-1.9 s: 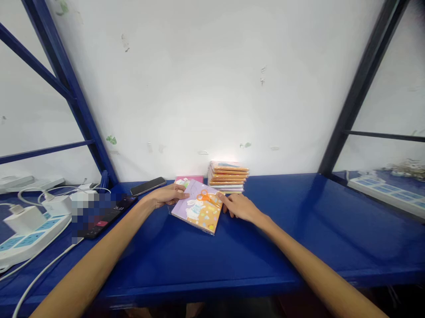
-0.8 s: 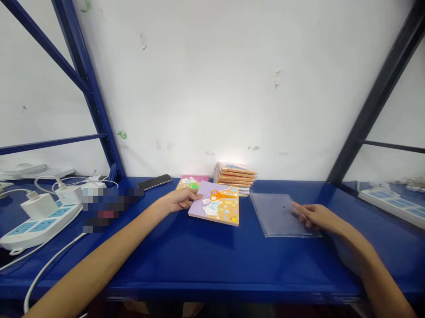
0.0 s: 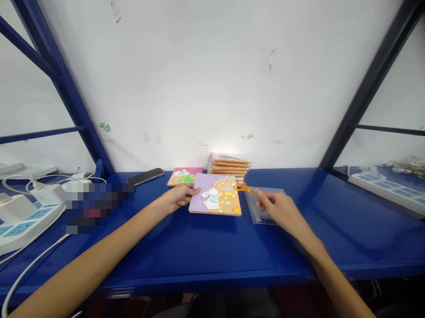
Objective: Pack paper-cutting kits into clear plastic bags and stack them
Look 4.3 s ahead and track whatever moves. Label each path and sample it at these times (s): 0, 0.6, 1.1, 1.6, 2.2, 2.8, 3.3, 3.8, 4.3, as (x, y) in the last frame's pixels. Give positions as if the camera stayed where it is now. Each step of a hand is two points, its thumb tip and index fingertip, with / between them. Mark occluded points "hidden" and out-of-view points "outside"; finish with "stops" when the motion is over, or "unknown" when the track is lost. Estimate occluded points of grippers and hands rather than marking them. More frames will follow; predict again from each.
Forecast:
purple-topped paper stack: (214, 194) (226, 200) (218, 205) stops
orange bunny cover card: (223, 198) (237, 204) (271, 192) (295, 198) (285, 198) stops
orange scissors: (244, 188) hidden hidden (242, 198) stops
pink-topped paper stack: (185, 177) (185, 177) (185, 177) (185, 177) (185, 177) (185, 181) (189, 178) (185, 169) (208, 163)
orange bunny cover card: (181, 179) (181, 179) (181, 179) (181, 179) (181, 179) (187, 185) (189, 182) (186, 175) (221, 170)
clear plastic bag: (185, 177) (185, 177) (185, 177) (185, 177) (185, 177) (185, 181) (189, 178) (185, 169) (207, 161)
green scissors: (186, 178) (186, 178) (186, 178) (186, 178) (186, 178) (189, 185) (192, 182) (190, 174) (223, 165)
left hand: (206, 192)/(202, 190) (213, 194)/(212, 192) (207, 197)/(207, 197) unknown
right hand: (255, 191)/(259, 209) (248, 194)/(258, 213) (280, 180)/(276, 190) (305, 192)/(306, 201) (289, 182)/(285, 186) (275, 185)/(272, 191) (234, 235)/(244, 235) (233, 227)/(243, 231) (236, 200)/(231, 197)

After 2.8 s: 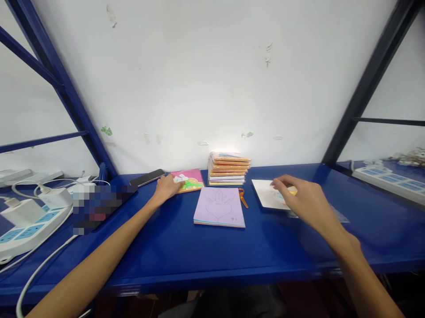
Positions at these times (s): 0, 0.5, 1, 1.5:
pink-topped paper stack: (187, 181) (190, 178) (185, 169) (205, 163)
orange bunny cover card: (187, 185) (189, 181) (185, 174) (211, 170)
clear plastic bag: (187, 181) (190, 178) (185, 169) (204, 161)
green scissors: (189, 185) (192, 181) (190, 174) (215, 164)
left hand: (184, 182)/(177, 179) (178, 181)/(174, 170) (177, 174)/(178, 169) (196, 175)/(200, 164)
right hand: (276, 182)/(273, 188) (235, 232)/(245, 232) (234, 224)/(244, 229) (236, 198)/(231, 195)

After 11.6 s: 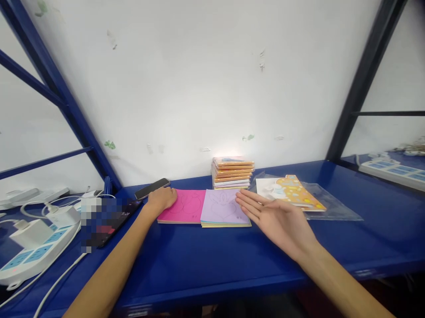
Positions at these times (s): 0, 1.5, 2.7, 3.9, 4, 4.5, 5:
pink-topped paper stack: (182, 207) (182, 207) (182, 207) (181, 219) (181, 220) (183, 216) (212, 219)
right hand: (266, 202)/(246, 190) (252, 212)/(234, 198) (244, 222)/(235, 225) (234, 233)/(225, 239) (233, 233)/(225, 239) (234, 233)/(225, 238) (225, 236)/(226, 199)

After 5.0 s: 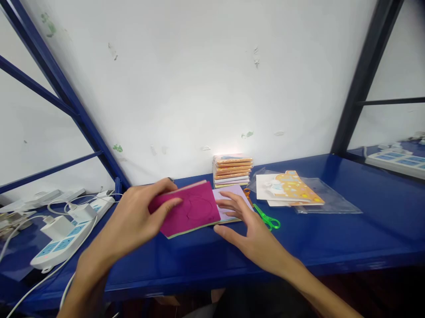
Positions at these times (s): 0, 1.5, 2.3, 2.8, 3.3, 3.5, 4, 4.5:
pink-topped paper stack: (187, 209) (191, 213) (194, 215) (200, 223) (192, 226) (190, 227) (220, 224) (220, 220)
orange bunny cover card: (289, 188) (278, 185) (287, 180) (235, 199) (231, 205) (222, 215) (234, 221) (231, 220)
left hand: (179, 198)/(176, 200) (190, 216)/(183, 208) (191, 217)/(189, 207) (196, 219)/(196, 215) (190, 217)/(193, 213) (192, 216)/(190, 210) (215, 222)/(205, 215) (223, 223)/(209, 217)
right hand: (217, 227)/(219, 195) (272, 195)/(274, 172) (310, 169)/(305, 165) (254, 196)/(242, 182) (239, 212)/(228, 194) (250, 210)/(232, 190) (236, 221)/(229, 212) (236, 223)/(228, 216)

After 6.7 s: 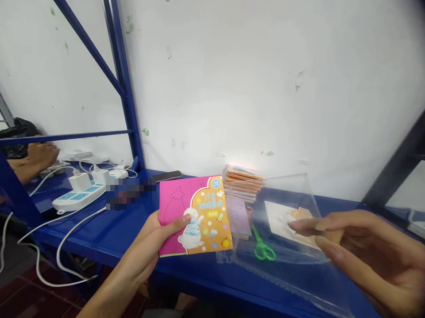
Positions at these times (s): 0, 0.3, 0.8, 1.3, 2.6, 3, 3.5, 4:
pink-topped paper stack: (193, 216) (192, 212) (190, 212) (187, 209) (194, 218) (190, 212) (193, 212) (195, 217)
orange bunny cover card: (207, 220) (205, 214) (204, 212) (201, 209) (208, 223) (205, 214) (208, 213) (209, 222)
clear plastic bag: (286, 234) (283, 232) (287, 228) (275, 227) (267, 227) (265, 224) (252, 225) (268, 221)
right hand: (317, 236)/(317, 231) (320, 241)/(321, 231) (330, 231)/(337, 231) (317, 227)/(324, 227) (283, 205)/(268, 196) (289, 204)/(273, 195) (268, 205)/(256, 197) (288, 199)/(278, 187)

